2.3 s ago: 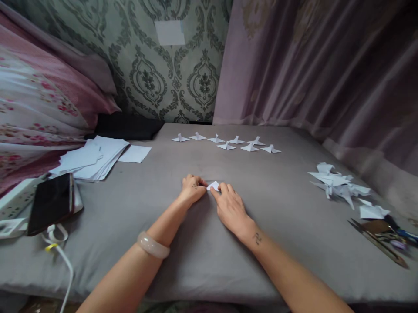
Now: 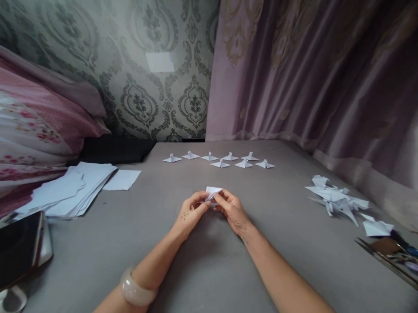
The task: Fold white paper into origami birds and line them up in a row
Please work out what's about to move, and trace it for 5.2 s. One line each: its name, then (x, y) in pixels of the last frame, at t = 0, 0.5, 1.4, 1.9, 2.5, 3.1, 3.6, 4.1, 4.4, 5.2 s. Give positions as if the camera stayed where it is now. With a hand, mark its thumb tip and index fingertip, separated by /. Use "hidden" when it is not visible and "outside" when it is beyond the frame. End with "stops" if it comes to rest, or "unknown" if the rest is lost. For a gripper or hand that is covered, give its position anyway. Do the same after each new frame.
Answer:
white origami paper piece: (213, 193) (212, 193) (197, 199) (194, 199) (194, 198) (195, 197) (198, 196) (201, 202) (201, 203) (204, 201)
left hand: (211, 203)/(213, 197) (211, 201)/(212, 196) (195, 190)/(191, 193) (190, 189)/(191, 192) (188, 192)/(189, 191) (190, 193)/(189, 189) (197, 189)/(196, 190) (203, 197)/(204, 195) (203, 200)/(201, 197) (211, 220)/(207, 210)
right hand: (215, 195)/(211, 193) (214, 196)/(210, 191) (205, 213)/(202, 198) (204, 213)/(200, 204) (205, 212)/(199, 199) (205, 210)/(201, 198) (201, 217)/(194, 205) (210, 203)/(212, 194) (215, 201)/(216, 195) (224, 206)/(212, 202)

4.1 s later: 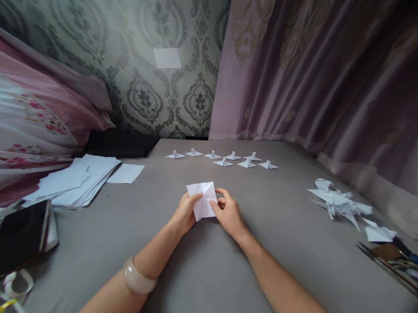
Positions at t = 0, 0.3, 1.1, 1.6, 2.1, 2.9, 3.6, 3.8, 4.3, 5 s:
white origami paper piece: (203, 199) (203, 200) (207, 198) (207, 196) (209, 196) (210, 196) (208, 196) (209, 196) stops
left hand: (206, 194)/(207, 192) (205, 197)/(204, 194) (213, 217)/(209, 207) (210, 210)/(209, 214) (207, 205)/(206, 207) (208, 204)/(208, 195) (199, 206)/(203, 208) (199, 203)/(208, 203) (209, 205)/(212, 208) (211, 214)/(221, 212)
right hand: (213, 200)/(215, 191) (217, 198)/(218, 193) (226, 204)/(214, 199) (224, 212)/(218, 212) (222, 208)/(219, 211) (226, 210)/(216, 209) (224, 219)/(211, 211) (223, 219)/(211, 210) (225, 220)/(213, 217) (236, 215)/(223, 217)

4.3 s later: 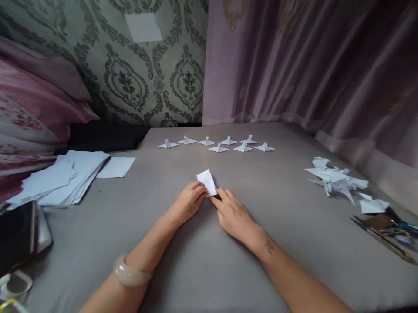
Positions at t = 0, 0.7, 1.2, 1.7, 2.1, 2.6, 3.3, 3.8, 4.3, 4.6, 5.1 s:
left hand: (206, 193)/(208, 195) (208, 201)/(218, 198) (204, 200)/(216, 197) (200, 191)/(206, 177) (205, 196)/(207, 199) (206, 194)/(211, 195) (194, 190)/(194, 180) (205, 193)/(210, 192) (207, 198)/(216, 198) (205, 200)/(219, 200) (205, 203)/(225, 200)
right hand: (222, 206)/(209, 203) (233, 199)/(220, 202) (228, 195)/(219, 194) (216, 194)/(213, 192) (221, 196)/(216, 196) (220, 195)/(220, 198) (222, 201)/(209, 196) (223, 203)/(209, 199) (232, 200)/(220, 203) (233, 197)/(225, 200) (231, 193)/(224, 192)

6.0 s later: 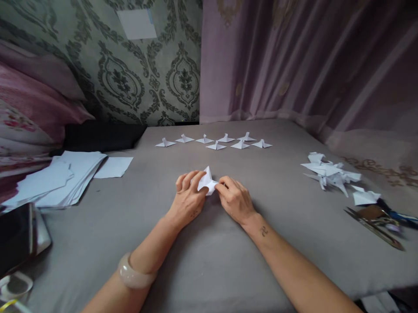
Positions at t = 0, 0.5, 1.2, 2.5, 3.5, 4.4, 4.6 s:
left hand: (202, 194)/(208, 192) (203, 195)/(210, 193) (208, 191)/(207, 193) (199, 186)/(205, 187) (207, 191)/(210, 192) (210, 191)/(210, 194) (211, 192)/(209, 196)
right hand: (221, 189)/(217, 190) (223, 194)/(215, 192) (221, 192)/(220, 194) (222, 198)/(213, 197) (226, 197)/(217, 198) (222, 192)/(216, 193) (224, 192)/(217, 193)

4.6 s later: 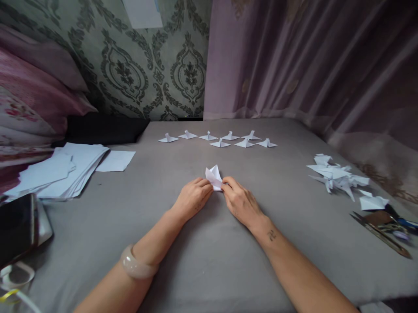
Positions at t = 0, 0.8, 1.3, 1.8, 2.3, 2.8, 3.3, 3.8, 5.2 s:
white origami paper piece: (214, 178) (215, 178) (215, 178) (214, 177) (211, 183) (214, 187) stops
left hand: (214, 190)/(212, 194) (206, 195)/(225, 190) (216, 190)/(215, 190) (212, 188)/(212, 190) (206, 191)/(213, 192) (219, 202)/(213, 201) (215, 197)/(213, 201) (211, 200)/(213, 197) (218, 200)/(220, 202)
right hand: (228, 191)/(220, 192) (239, 189)/(230, 190) (234, 190)/(226, 189) (223, 187)/(221, 182) (227, 188)/(219, 188) (228, 195)/(225, 196) (227, 192)/(227, 195) (229, 196)/(220, 197) (236, 195)/(227, 194)

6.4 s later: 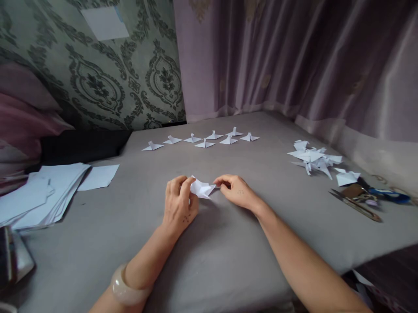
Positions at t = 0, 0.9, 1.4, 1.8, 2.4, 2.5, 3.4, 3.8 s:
white origami paper piece: (202, 188) (199, 193) (209, 186) (207, 189) (208, 184) (204, 182) (200, 179) (202, 178)
left hand: (189, 193)/(196, 180) (197, 200)/(200, 200) (202, 195)/(206, 192) (206, 194)/(205, 186) (202, 191)/(204, 187) (199, 186)/(201, 185) (195, 181)/(199, 178) (200, 187)/(197, 177)
right hand: (223, 187)/(213, 185) (207, 185)/(205, 186) (218, 178)/(219, 185) (215, 179)/(219, 187) (217, 176)/(217, 182) (220, 171)/(218, 180) (211, 180)/(208, 181) (213, 179)/(210, 179)

